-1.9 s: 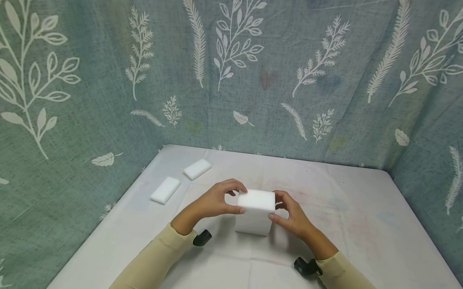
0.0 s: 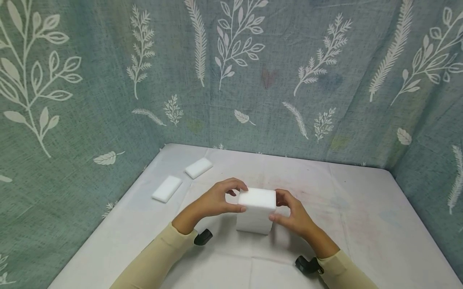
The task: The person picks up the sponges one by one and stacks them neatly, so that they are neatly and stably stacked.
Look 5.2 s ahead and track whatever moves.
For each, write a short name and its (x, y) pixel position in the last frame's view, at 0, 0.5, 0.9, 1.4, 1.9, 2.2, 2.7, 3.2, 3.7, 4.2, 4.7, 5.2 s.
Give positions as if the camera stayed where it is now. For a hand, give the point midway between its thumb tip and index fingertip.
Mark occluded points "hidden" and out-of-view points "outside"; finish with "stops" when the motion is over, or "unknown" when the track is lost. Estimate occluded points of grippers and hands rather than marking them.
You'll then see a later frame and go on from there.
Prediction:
white rectangular sponge: (167, 189) (167, 189) (167, 189) (167, 189) (167, 189) (167, 189) (167, 189) (169, 189) (170, 189) (177, 183) (190, 178) (206, 176)
left hand: (238, 201) (236, 199) (224, 198) (204, 193) (179, 187) (172, 189) (161, 189) (158, 194) (157, 194) (163, 188) (175, 183) (188, 180)

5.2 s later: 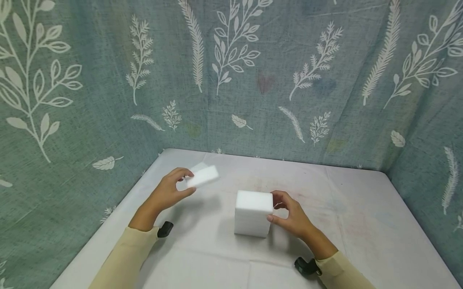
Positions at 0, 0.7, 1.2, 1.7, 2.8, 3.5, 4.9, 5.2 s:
white rectangular sponge: (202, 177) (225, 177) (235, 181) (242, 182) (254, 192) (256, 196) hidden (256, 198)
left hand: (186, 183) (208, 181) (218, 185) (224, 186) (234, 194) (236, 198) unknown

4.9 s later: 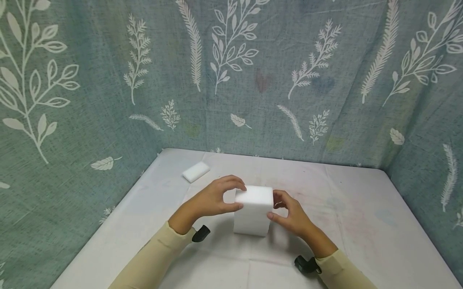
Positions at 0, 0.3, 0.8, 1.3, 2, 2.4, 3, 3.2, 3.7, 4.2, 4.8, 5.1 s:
white rectangular sponge: (196, 172) (196, 172) (196, 172) (196, 172) (196, 172) (196, 172) (197, 171) (196, 171) (197, 171) (197, 172) (201, 169) (207, 166)

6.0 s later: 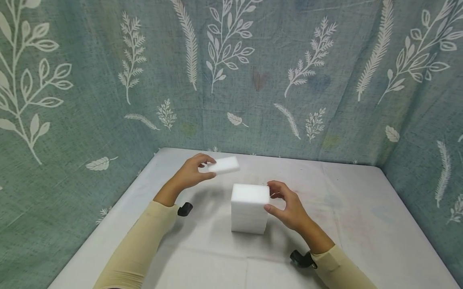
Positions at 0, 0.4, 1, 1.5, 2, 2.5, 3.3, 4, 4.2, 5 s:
white rectangular sponge: (224, 165) (229, 165) (238, 171) (247, 176) (251, 184) (252, 187) (251, 189) stops
left hand: (208, 168) (212, 168) (220, 174) (229, 179) (231, 186) (232, 188) unknown

